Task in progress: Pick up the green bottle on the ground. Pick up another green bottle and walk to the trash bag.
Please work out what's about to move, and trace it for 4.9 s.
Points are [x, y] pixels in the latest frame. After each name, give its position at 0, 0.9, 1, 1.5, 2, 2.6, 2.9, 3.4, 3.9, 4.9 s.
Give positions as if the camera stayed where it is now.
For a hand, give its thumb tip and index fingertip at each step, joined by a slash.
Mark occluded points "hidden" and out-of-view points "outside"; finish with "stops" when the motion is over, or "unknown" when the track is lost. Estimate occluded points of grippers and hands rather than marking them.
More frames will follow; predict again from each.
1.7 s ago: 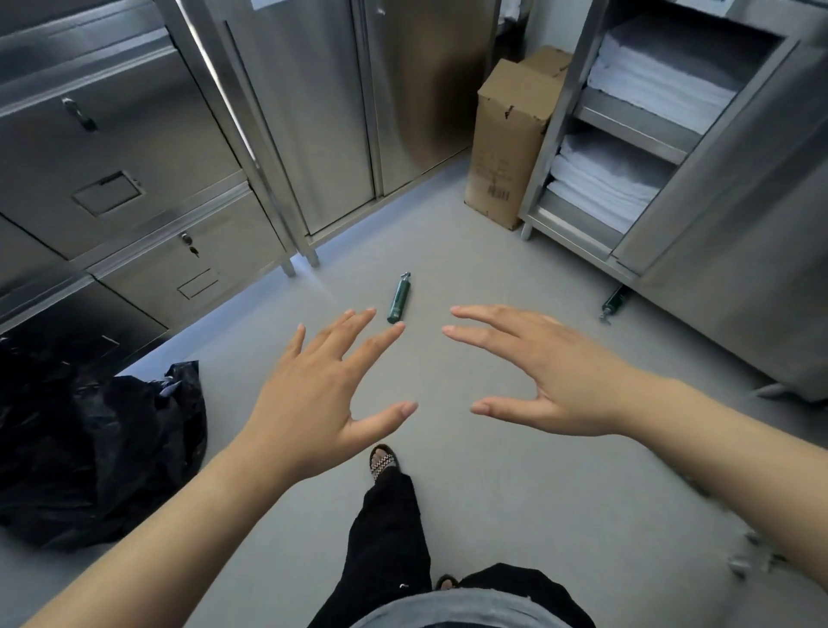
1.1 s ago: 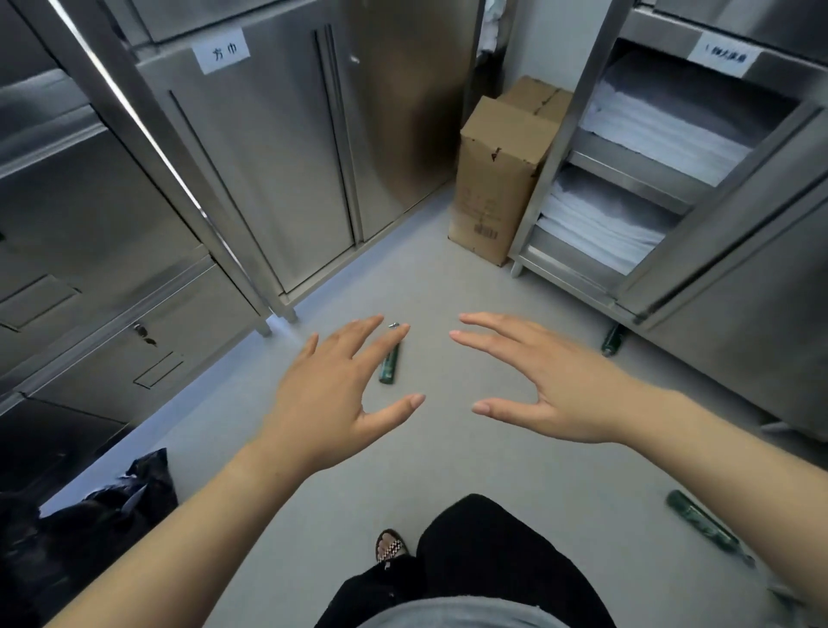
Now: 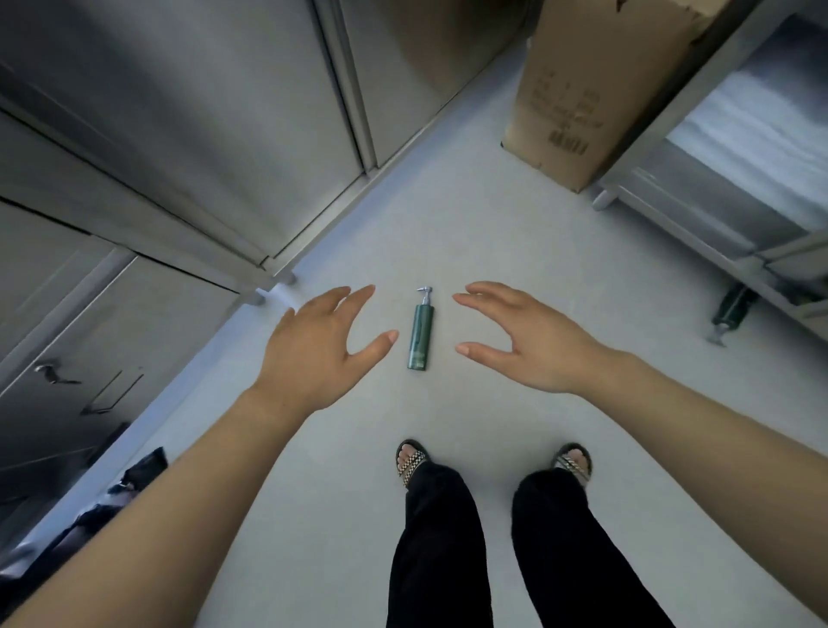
green pump bottle: [420, 334] [420, 334] [423, 335] [428, 336] [478, 320] outside outside outside outside outside
left hand: [390, 331]/[370, 286] [434, 336]/[424, 311] [432, 340]/[424, 311] [436, 338]/[430, 308] [487, 323]/[485, 286] outside outside outside outside outside
right hand: [461, 345]/[455, 292] [459, 339]/[461, 320] [457, 341]/[460, 323] [471, 346]/[478, 330] [522, 336]/[532, 316] outside outside unknown

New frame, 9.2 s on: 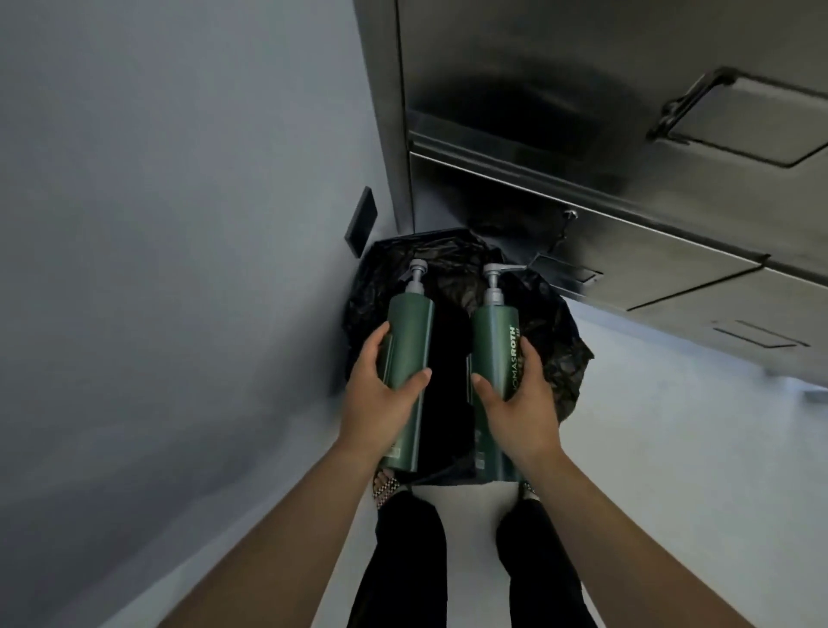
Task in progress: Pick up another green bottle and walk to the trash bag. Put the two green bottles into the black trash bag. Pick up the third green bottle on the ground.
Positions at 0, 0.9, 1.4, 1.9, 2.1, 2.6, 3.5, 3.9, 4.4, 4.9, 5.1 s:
green pump bottle: [406, 375] [406, 406] [432, 398] [451, 385] [469, 376] [479, 354] hidden hidden hidden hidden hidden
green pump bottle: [495, 386] [455, 368] [455, 368] [455, 368] [455, 368] [455, 368] [455, 368] hidden hidden hidden hidden
black trash bag: [459, 352] [459, 352] [459, 352] [450, 364] [454, 367] [458, 368] [449, 407] [449, 407] hidden hidden hidden
left hand: [429, 371]/[393, 321] [425, 406]/[406, 360] [451, 400]/[432, 355] [470, 386]/[451, 347] [486, 379]/[469, 339] [485, 366]/[460, 331] unknown
right hand: [476, 375]/[516, 332] [522, 380]/[556, 354] [505, 364]/[535, 342] [534, 390]/[544, 366] [551, 391]/[558, 376] [553, 398]/[560, 381] unknown

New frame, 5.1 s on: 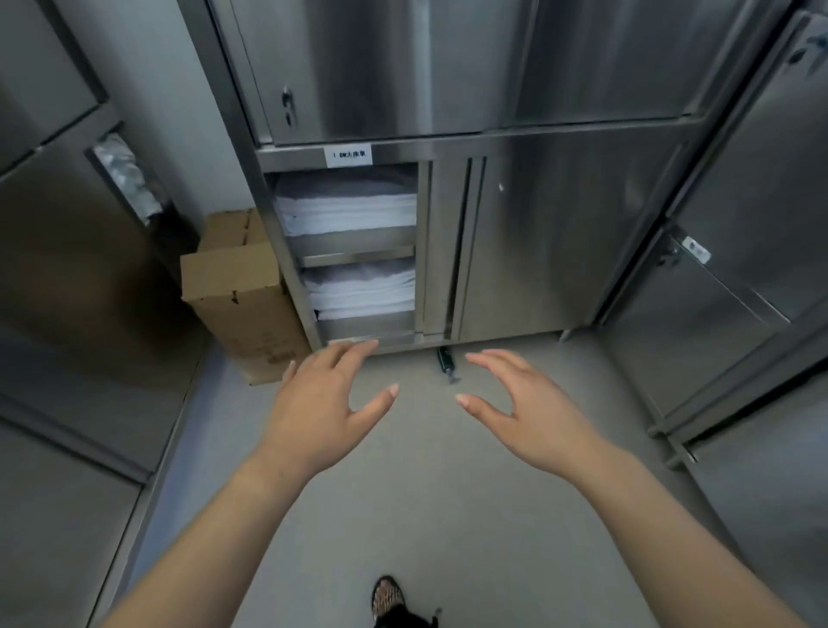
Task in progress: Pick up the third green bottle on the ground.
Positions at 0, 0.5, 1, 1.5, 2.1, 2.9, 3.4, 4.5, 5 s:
green pump bottle: [446, 361] [446, 361] [446, 361] [446, 361] [446, 361] [452, 367] [455, 385] [423, 354] [344, 299]
left hand: [394, 382]/[376, 341] [430, 212]/[415, 198] [447, 227]/[428, 227] [423, 326]/[414, 320] [428, 394]/[419, 386] [428, 408]/[421, 395] [429, 410]/[420, 396] [388, 370]/[378, 363] [311, 322]/[281, 325]
right hand: [459, 394]/[465, 352] [497, 217]/[502, 198] [476, 224]/[472, 218] [447, 331]/[447, 322] [453, 381]/[453, 372] [448, 377]/[453, 361] [451, 386]/[454, 369] [421, 360]/[412, 334] [342, 300]/[319, 271]

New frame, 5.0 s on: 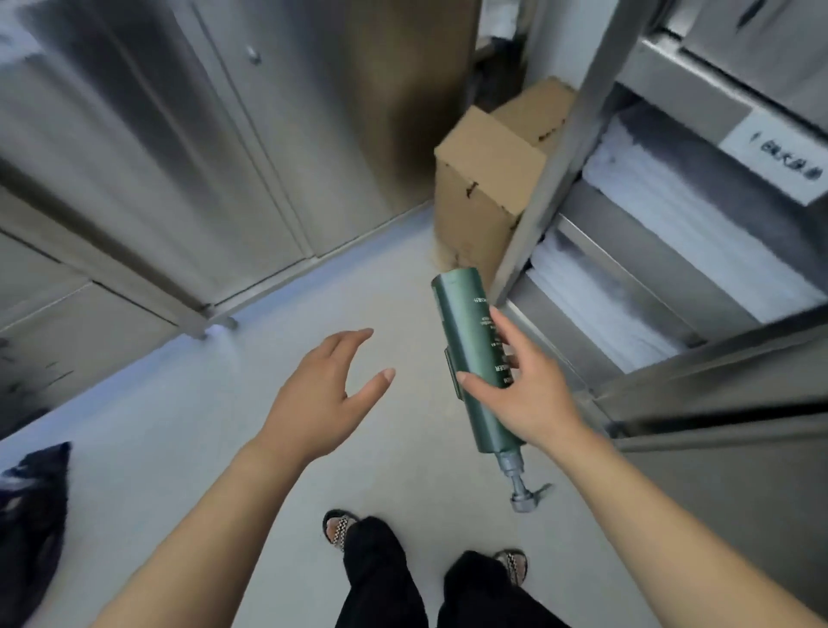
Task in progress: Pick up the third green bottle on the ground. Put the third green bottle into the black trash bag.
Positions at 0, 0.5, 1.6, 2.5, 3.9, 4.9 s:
green pump bottle: [477, 365] outside outside outside outside outside
black trash bag: [31, 531] [31, 531] [31, 531] [31, 531] [19, 543] [17, 548]
left hand: [388, 368]/[374, 324] outside outside outside outside outside
right hand: [459, 379]/[490, 304] [3, 369]/[19, 260] outside outside outside outside

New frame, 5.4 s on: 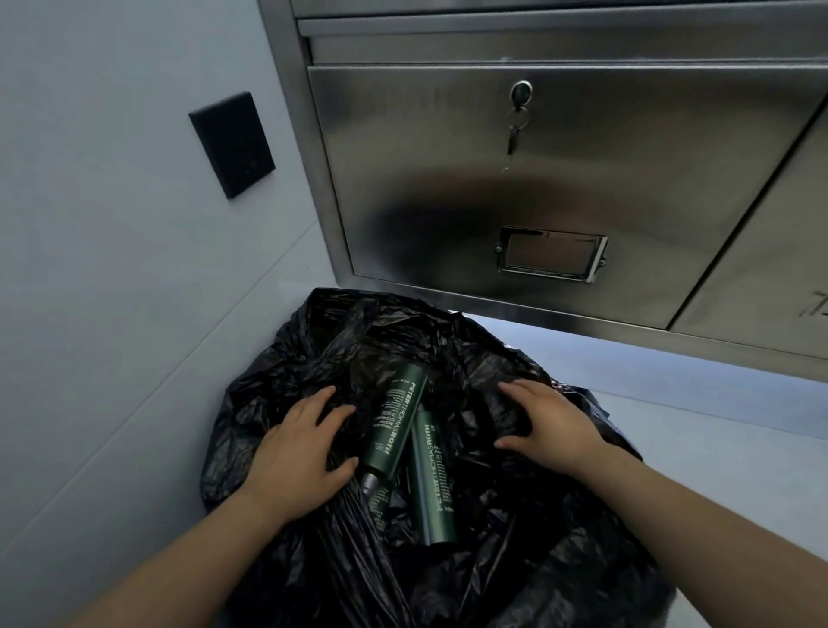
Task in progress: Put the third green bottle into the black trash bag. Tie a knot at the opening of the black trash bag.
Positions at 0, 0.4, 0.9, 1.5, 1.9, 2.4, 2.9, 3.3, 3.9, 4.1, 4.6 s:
black trash bag: [433, 473] [443, 447] [445, 447] [450, 458] [445, 456] [451, 461] [444, 456] [451, 468] stops
left hand: [361, 456]/[354, 398] [393, 428]/[380, 375] [480, 396]/[475, 360] [496, 405]/[506, 397] [496, 404]/[508, 398] [495, 406]/[515, 410] [507, 391]/[516, 379] [514, 404]/[524, 411] [463, 377]/[481, 386] [459, 373]/[470, 390] [485, 401]/[490, 374]
right hand: [492, 439]/[498, 378] [527, 366]/[530, 364] [544, 341]/[547, 342] [538, 367]/[544, 350] [569, 376]/[580, 372] [550, 368]/[561, 359] [599, 347]/[604, 336] [579, 350]/[590, 325] [557, 413]/[561, 387] [559, 404]/[561, 382] [504, 390]/[522, 352]

